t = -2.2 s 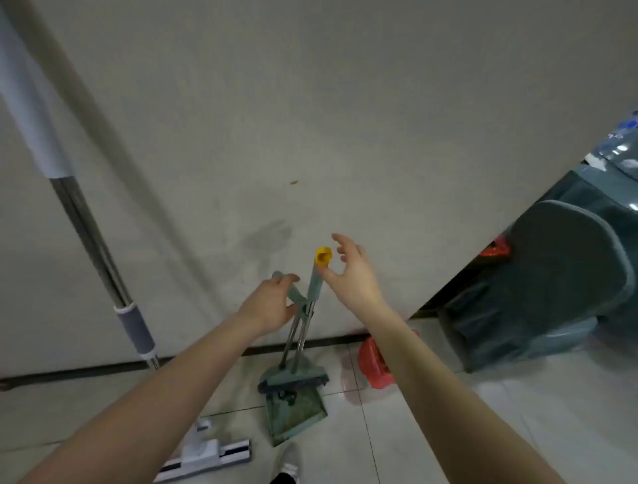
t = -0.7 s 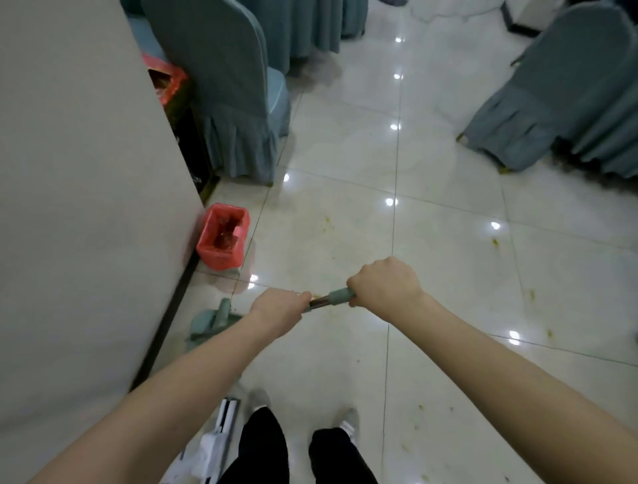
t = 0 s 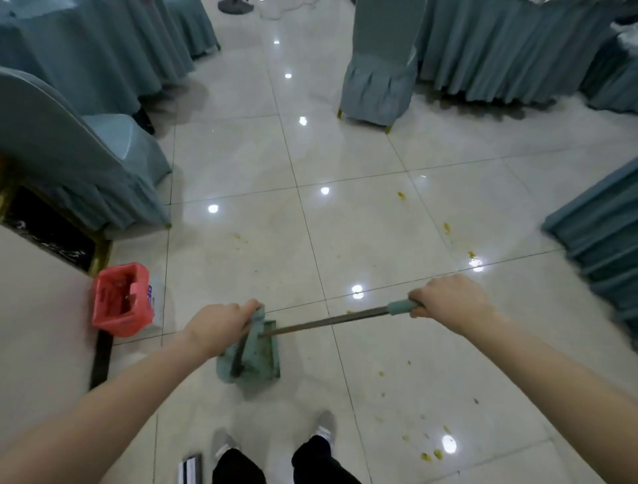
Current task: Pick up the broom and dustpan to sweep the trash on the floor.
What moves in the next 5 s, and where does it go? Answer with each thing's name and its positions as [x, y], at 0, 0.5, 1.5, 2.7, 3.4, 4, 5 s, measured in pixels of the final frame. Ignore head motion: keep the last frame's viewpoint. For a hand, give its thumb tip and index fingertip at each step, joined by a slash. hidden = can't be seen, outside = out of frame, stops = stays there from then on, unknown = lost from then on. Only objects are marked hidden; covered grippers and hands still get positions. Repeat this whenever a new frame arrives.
green broom with metal handle: [319, 323] [369, 257] [404, 388] [407, 447] [466, 407] [388, 230] [475, 417]
green long-handled dustpan: [249, 354] [323, 299] [277, 357] [253, 409] [347, 335] [341, 234] [392, 267]
left hand: [254, 318]/[252, 305] [297, 257]/[286, 249] [263, 304]/[252, 294] [251, 345]/[243, 336] [345, 280]/[339, 270] [332, 205]/[327, 198] [395, 234]/[394, 225]
right hand: [407, 308]/[417, 301] [439, 278]/[439, 279] [475, 472]/[475, 478] outside outside [427, 254]/[425, 255] outside

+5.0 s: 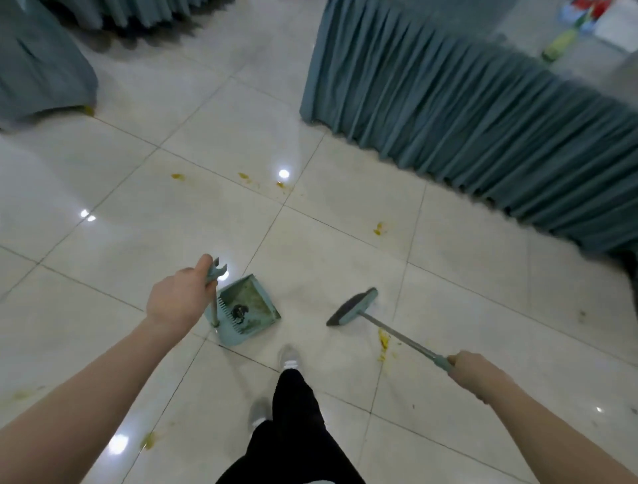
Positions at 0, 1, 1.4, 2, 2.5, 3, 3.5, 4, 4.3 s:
green broom with metal handle: [385, 327] [434, 409] [548, 457] [616, 454] [507, 355] [580, 368] [605, 354] [621, 319] outside
green long-handled dustpan: [241, 310] [362, 377] [449, 425] [505, 443] [481, 358] [476, 280] [516, 262] [594, 266] outside
pile of yellow scraps: [384, 341] [384, 341] [503, 389] [610, 431] [541, 368] [579, 352] [590, 433] stops
left hand: [212, 276]/[202, 268] [352, 343]/[345, 333] [429, 398]/[419, 386] [480, 398]/[473, 392] [466, 329]/[461, 324] [467, 250]/[461, 241] [510, 237]/[506, 228] [589, 241]/[587, 233] outside
right hand: [444, 360]/[451, 373] [529, 459]/[515, 450] outside outside [578, 390]/[566, 388] outside outside outside outside

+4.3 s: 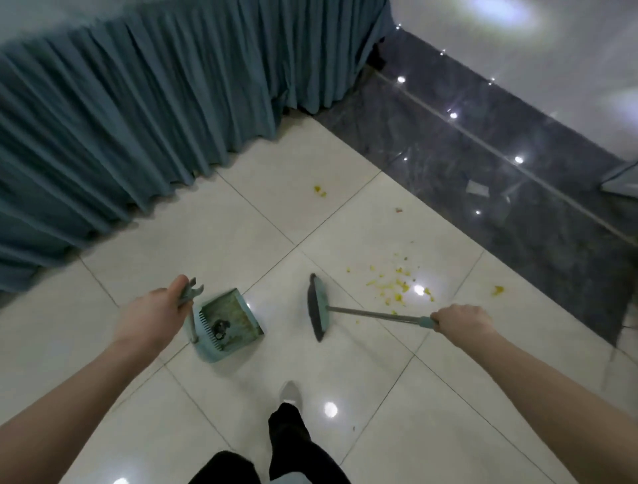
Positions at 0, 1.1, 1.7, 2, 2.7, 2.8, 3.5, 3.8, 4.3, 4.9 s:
green broom with metal handle: [361, 313] [386, 223] [429, 153] [442, 132] [422, 217] [411, 225] [477, 164] [506, 133] [527, 91] [529, 95]
green long-handled dustpan: [225, 325] [320, 148] [378, 122] [408, 110] [412, 128] [409, 131] [438, 116] [461, 89] [487, 67] [500, 59]
pile of yellow scraps: [399, 286] [400, 275] [406, 272] [406, 272] [393, 274] [394, 285] [394, 298] stops
left hand: [189, 299]/[181, 293] [314, 126]/[312, 118] [367, 96]/[365, 88] [397, 88]/[396, 83] [416, 105]/[419, 99] [418, 105]/[421, 100] [449, 85]/[454, 77] [463, 61]/[467, 54] [486, 49]/[489, 44] [497, 45]/[497, 41]
right hand: [445, 323]/[441, 323] [430, 259]/[431, 268] [461, 183]/[458, 192] [458, 164]/[454, 168] [418, 245]/[408, 259] [404, 258]/[394, 267] [484, 192]/[478, 203] [511, 161]/[516, 166] [535, 111]/[534, 117] [538, 109]/[532, 116]

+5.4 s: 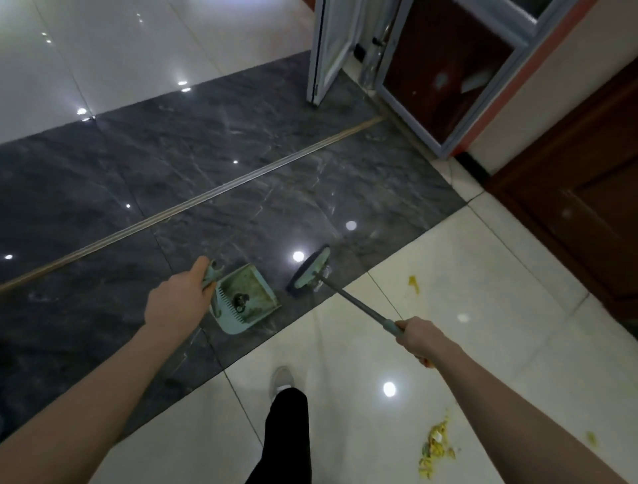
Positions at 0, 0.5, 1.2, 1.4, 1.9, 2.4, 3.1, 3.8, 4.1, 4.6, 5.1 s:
green broom with metal handle: [343, 293] outside outside outside outside outside outside outside outside outside outside
green long-handled dustpan: [242, 298] [377, 449] outside [519, 466] [514, 447] [518, 454] outside outside outside outside outside
pile of yellow scraps: [436, 447] [436, 447] [436, 447] [436, 447] [436, 447] [436, 447] outside outside outside outside outside
clear plastic wrapper: [319, 278] [406, 371] [479, 474] [479, 474] [479, 474] [479, 474] outside hidden hidden hidden outside
small blue plastic strip: hidden [370, 397] [445, 478] [445, 478] [445, 478] [445, 478] outside [417, 466] stops
left hand: [213, 283]/[201, 271] [353, 399]/[347, 384] [504, 434]/[500, 413] [502, 420]/[496, 398] [490, 412]/[486, 396] [499, 427]/[499, 410] [579, 461]/[579, 446] outside outside outside outside
right hand: [395, 329]/[397, 334] outside outside outside outside outside outside outside outside outside outside

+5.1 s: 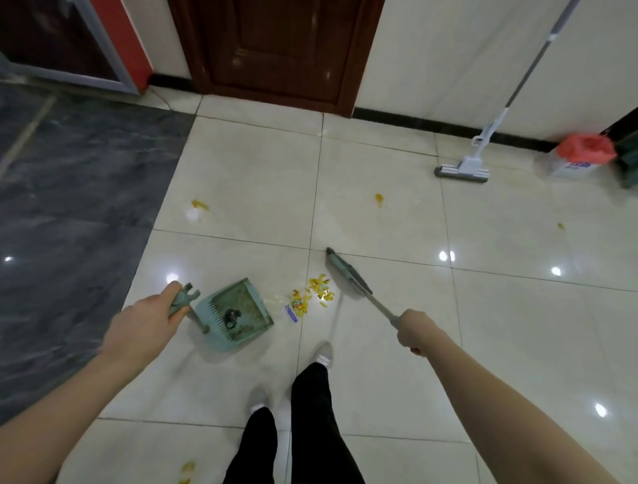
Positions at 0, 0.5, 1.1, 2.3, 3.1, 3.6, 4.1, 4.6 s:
green broom with metal handle: [371, 297] [338, 307] [298, 326] [253, 343] [246, 318] [232, 371] [237, 336] [243, 391]
green long-handled dustpan: [233, 315] [213, 336] [196, 340] [180, 368] [155, 386] [148, 394] [133, 424] [144, 421]
pile of yellow scraps: [310, 294] [290, 309] [262, 312] [197, 352] [177, 368] [173, 385] [156, 403] [163, 402]
clear plastic wrapper: [279, 300] [279, 300] [247, 309] [197, 348] [172, 362] hidden hidden hidden
small blue plastic strip: [291, 313] [291, 313] [254, 324] hidden hidden hidden hidden hidden
left hand: [186, 305]/[172, 298] [161, 314]/[150, 304] [156, 327]/[146, 318] [147, 365]/[137, 354] [117, 411]/[101, 401] [109, 406]/[93, 398] [86, 459]/[64, 457] [96, 450]/[72, 458]
right hand: [406, 327]/[404, 325] [432, 352]/[418, 337] [336, 367]/[339, 371] [306, 384]/[309, 381] [293, 337]/[296, 343] [319, 367]/[315, 370] [295, 360]/[299, 363] [334, 404]/[306, 394]

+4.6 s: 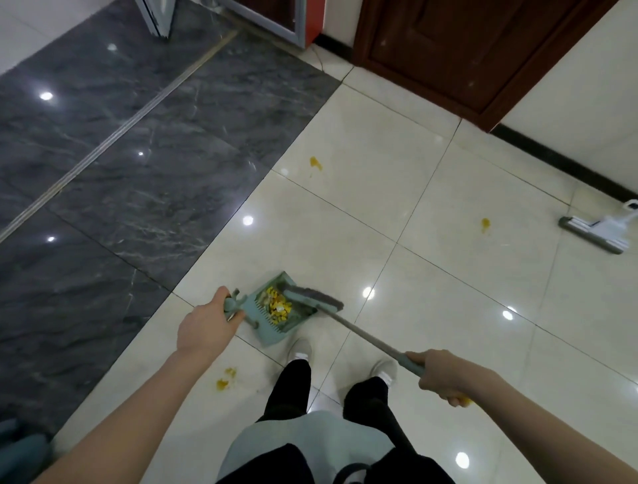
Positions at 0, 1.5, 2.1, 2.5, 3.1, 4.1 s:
green broom with metal handle: [351, 326] outside outside outside outside outside
green long-handled dustpan: [276, 308] outside outside outside outside outside
pile of yellow scraps: [275, 304] outside outside outside outside outside
left hand: [241, 311]/[226, 307] outside outside outside outside outside
right hand: [437, 374]/[404, 356] outside outside outside outside outside

